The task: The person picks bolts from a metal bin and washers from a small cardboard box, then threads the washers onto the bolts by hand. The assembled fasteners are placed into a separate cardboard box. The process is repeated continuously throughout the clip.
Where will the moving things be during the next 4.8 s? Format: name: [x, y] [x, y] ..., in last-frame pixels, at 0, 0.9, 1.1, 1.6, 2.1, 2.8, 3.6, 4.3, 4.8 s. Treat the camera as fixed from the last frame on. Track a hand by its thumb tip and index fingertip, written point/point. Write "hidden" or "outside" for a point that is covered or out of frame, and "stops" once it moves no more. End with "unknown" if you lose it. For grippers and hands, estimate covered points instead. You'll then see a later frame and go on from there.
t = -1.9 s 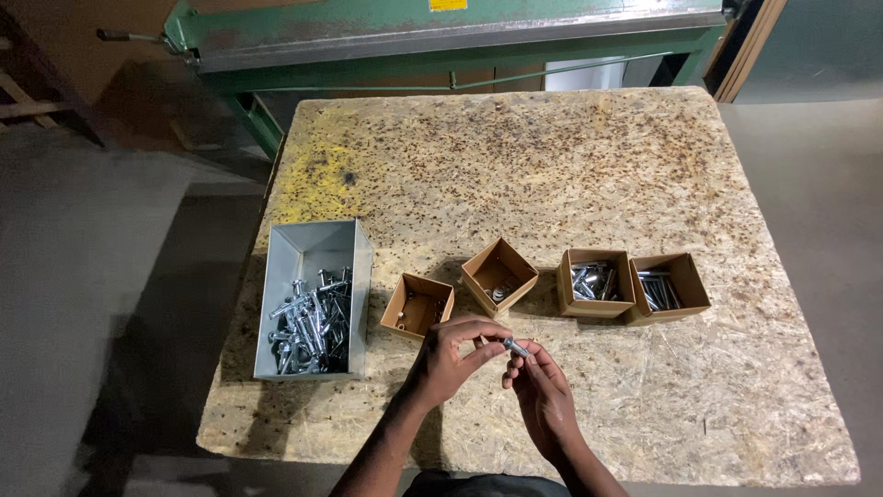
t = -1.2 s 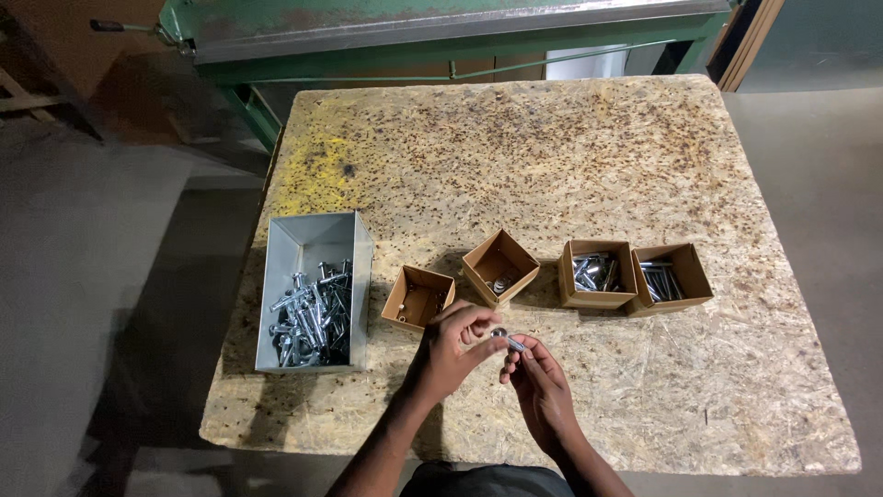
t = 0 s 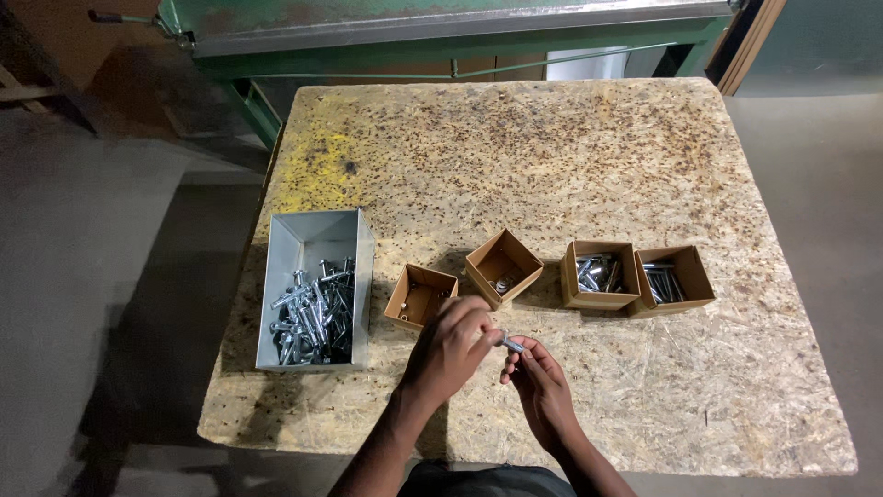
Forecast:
steel anchor bolt with washer and nut: [509, 344] [480, 348] [440, 353] [288, 320] hidden hidden hidden hidden hidden
steel bolt: hidden hidden hidden hidden hidden hidden [635, 316] [570, 359] [539, 365]
steel sleeve tube: hidden hidden hidden hidden hidden hidden [600, 293] [536, 349] [527, 359]
left hand: [497, 332]/[489, 331] [480, 361]/[468, 341] [435, 346]/[428, 337] [297, 314]/[288, 308] [414, 313]/[411, 306] [603, 268]/[601, 275] [579, 290]/[581, 288] [520, 349]/[523, 345] [529, 360]/[532, 355]
right hand: [523, 350]/[508, 342] [494, 359]/[480, 352] [464, 366]/[457, 356] [563, 336]/[564, 331] [658, 269]/[654, 279] [669, 272]/[663, 255] [635, 322]/[634, 312] [580, 351]/[572, 344] [542, 367]/[538, 357]

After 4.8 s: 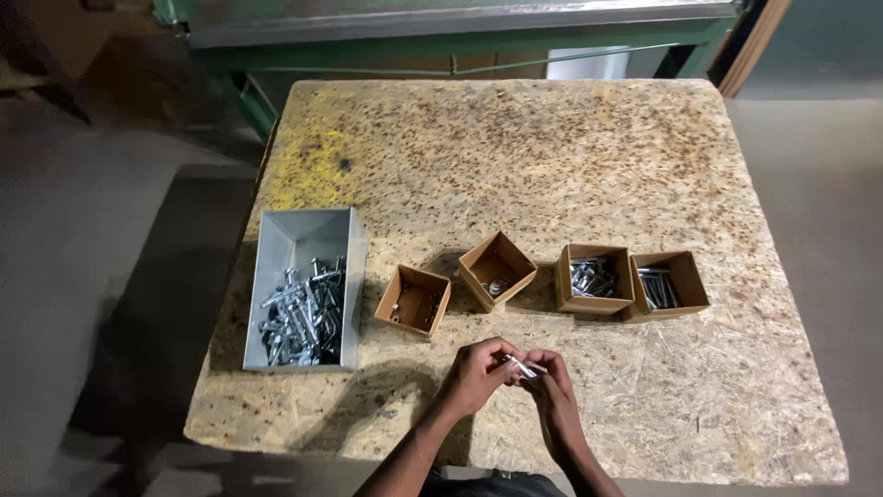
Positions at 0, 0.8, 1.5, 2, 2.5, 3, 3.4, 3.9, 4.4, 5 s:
steel bolt: [530, 370] [545, 369] [543, 362] [538, 338] [519, 344] [507, 355] [509, 367] [502, 356] [494, 358] [488, 366]
steel washer: hidden hidden hidden hidden [499, 332] [498, 347] [503, 359] [493, 349] [482, 350] [473, 359]
left hand: [519, 364]/[523, 360] [513, 253]/[516, 255] [485, 269]/[488, 271] [512, 290]/[505, 294] [497, 340]/[496, 339] [414, 309]/[423, 302] [426, 301]/[432, 304] [449, 309]/[453, 296] [479, 355]/[478, 345] [474, 366]/[465, 359]
right hand: [533, 372]/[529, 361] [556, 381]/[551, 377] [555, 372]/[550, 366] [547, 349]/[543, 347] [530, 352]/[518, 338] [515, 361]/[508, 354] [518, 373]/[508, 363] [512, 367]/[503, 358] [508, 365]/[496, 355] [502, 372]/[492, 360]

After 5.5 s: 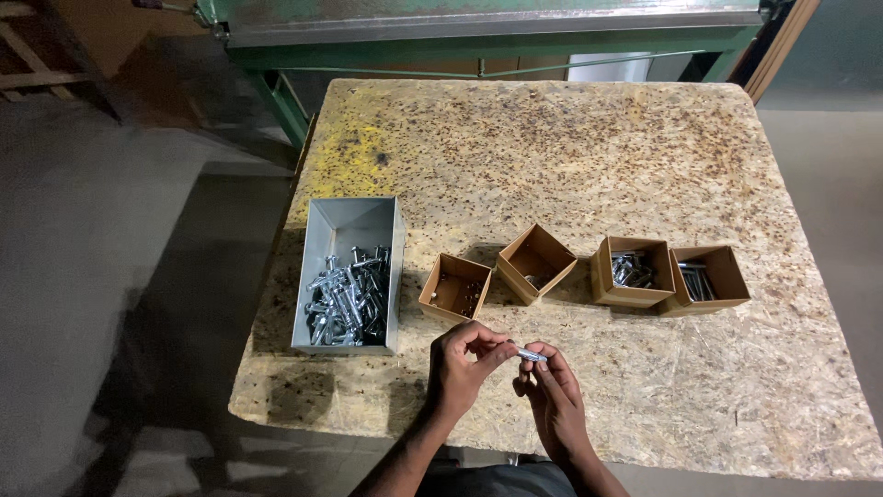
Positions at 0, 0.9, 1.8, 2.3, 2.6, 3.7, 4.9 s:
steel bolt: [530, 355] [518, 359] [498, 360] [346, 305] hidden hidden hidden
steel washer: [516, 349] [503, 354] [485, 355] hidden hidden hidden hidden
steel sleeve tube: hidden hidden hidden hidden hidden [615, 284] [640, 283]
left hand: [518, 348]/[508, 345] [499, 347]/[494, 349] [482, 357]/[479, 353] [362, 302]/[356, 303] [337, 289]/[319, 268] [625, 284]/[628, 280] [629, 287]/[626, 280]
right hand: [538, 361]/[527, 350] [528, 365]/[516, 356] [510, 365]/[499, 357] [481, 381]/[475, 345] [551, 369]/[547, 347] [683, 282]/[682, 289] [708, 302]/[691, 294]

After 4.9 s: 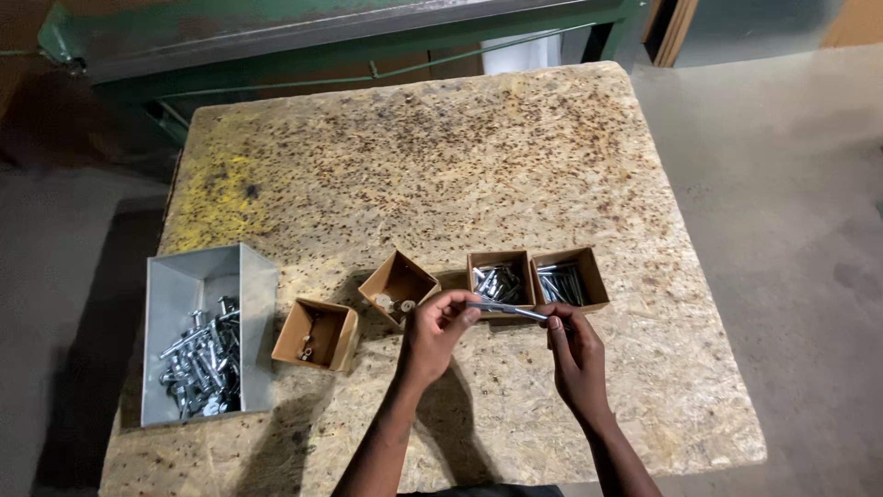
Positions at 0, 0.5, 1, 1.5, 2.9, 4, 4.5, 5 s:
steel bolt: [531, 315] [493, 361] [498, 381] [488, 375] [425, 394] [415, 393] [398, 391] [394, 393]
steel sleeve tube: [490, 306] [485, 358] hidden hidden hidden hidden hidden hidden
steel washer: hidden hidden hidden hidden [420, 387] [408, 385] [392, 382] [385, 386]
left hand: [478, 313]/[479, 303] [494, 370]/[494, 348] [407, 292]/[410, 300] [414, 283]/[415, 284] [351, 318]/[354, 329] [361, 323]/[363, 322] [379, 392]/[386, 376] [367, 387]/[377, 377]
right hand: [553, 319]/[539, 311] [506, 370]/[496, 369] [503, 389]/[493, 383] [494, 384]/[484, 378] [420, 412]/[422, 392] [410, 402]/[413, 393] [404, 398]/[400, 388] [402, 402]/[398, 387]

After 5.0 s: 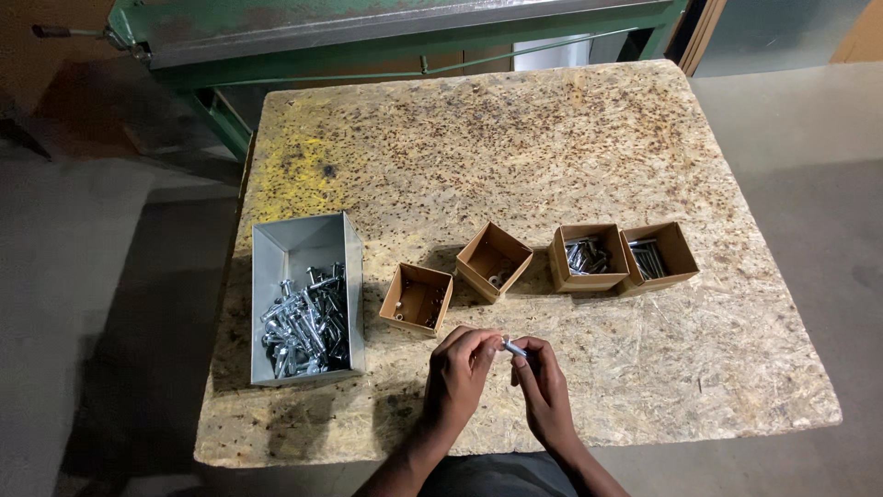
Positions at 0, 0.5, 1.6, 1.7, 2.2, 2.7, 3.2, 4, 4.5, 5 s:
steel bolt: [515, 349] [509, 349] [516, 357] [518, 357] [529, 362] [531, 359] [525, 358] [453, 375] [303, 320] hidden
steel washer: [505, 342] [498, 345] [506, 355] [508, 355] [519, 359] [522, 356] [516, 355] [448, 370] hidden hidden
left hand: [496, 340]/[498, 334] [493, 341]/[496, 336] [504, 352]/[503, 354] [506, 360]/[507, 344] [522, 373]/[531, 335] [519, 357]/[514, 351] [509, 361]/[531, 351] [448, 380]/[442, 370] [305, 319]/[304, 307] [347, 320]/[343, 303]
right hand: [519, 359]/[511, 346] [514, 360]/[507, 348] [525, 368]/[521, 355] [524, 367]/[518, 357] [533, 370]/[524, 362] [534, 367]/[524, 361] [529, 363]/[518, 357] [462, 383]/[455, 383] [441, 403]/[432, 393] [571, 365]/[565, 353]

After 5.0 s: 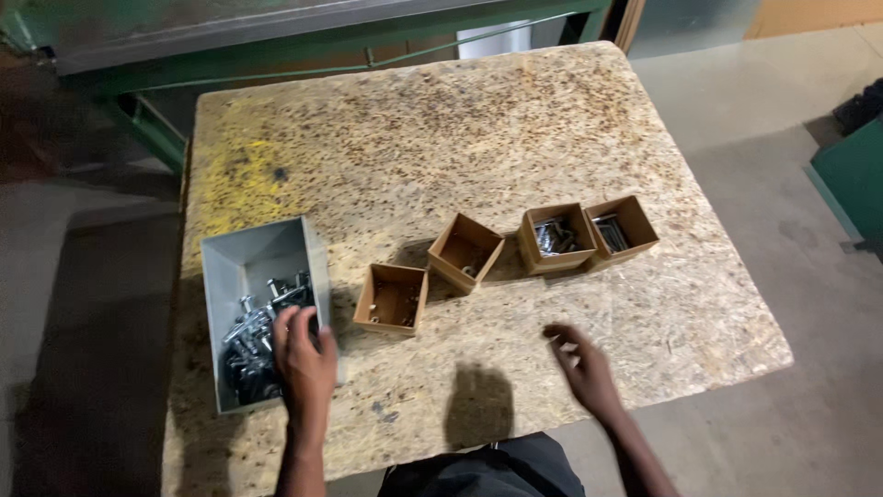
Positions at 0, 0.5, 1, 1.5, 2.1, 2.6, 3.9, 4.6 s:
steel bolt: hidden hidden hidden [626, 239] [641, 240] [625, 246] [580, 360] [572, 332]
steel sleeve tube: hidden hidden hidden hidden [574, 236] [587, 250] hidden hidden
left hand: [320, 330]/[314, 312] [479, 310]/[480, 291] [553, 256]/[556, 251] [549, 235]/[552, 237] [581, 221]/[579, 216] [604, 255]/[602, 243] [440, 267]/[444, 277] [522, 292]/[526, 290]
right hand: [551, 345]/[544, 334] [616, 237]/[605, 230] [588, 247]/[586, 246] [621, 245]/[627, 233] [642, 241]/[644, 234] [628, 250]/[632, 240] [590, 362]/[582, 361] [573, 332]/[569, 334]

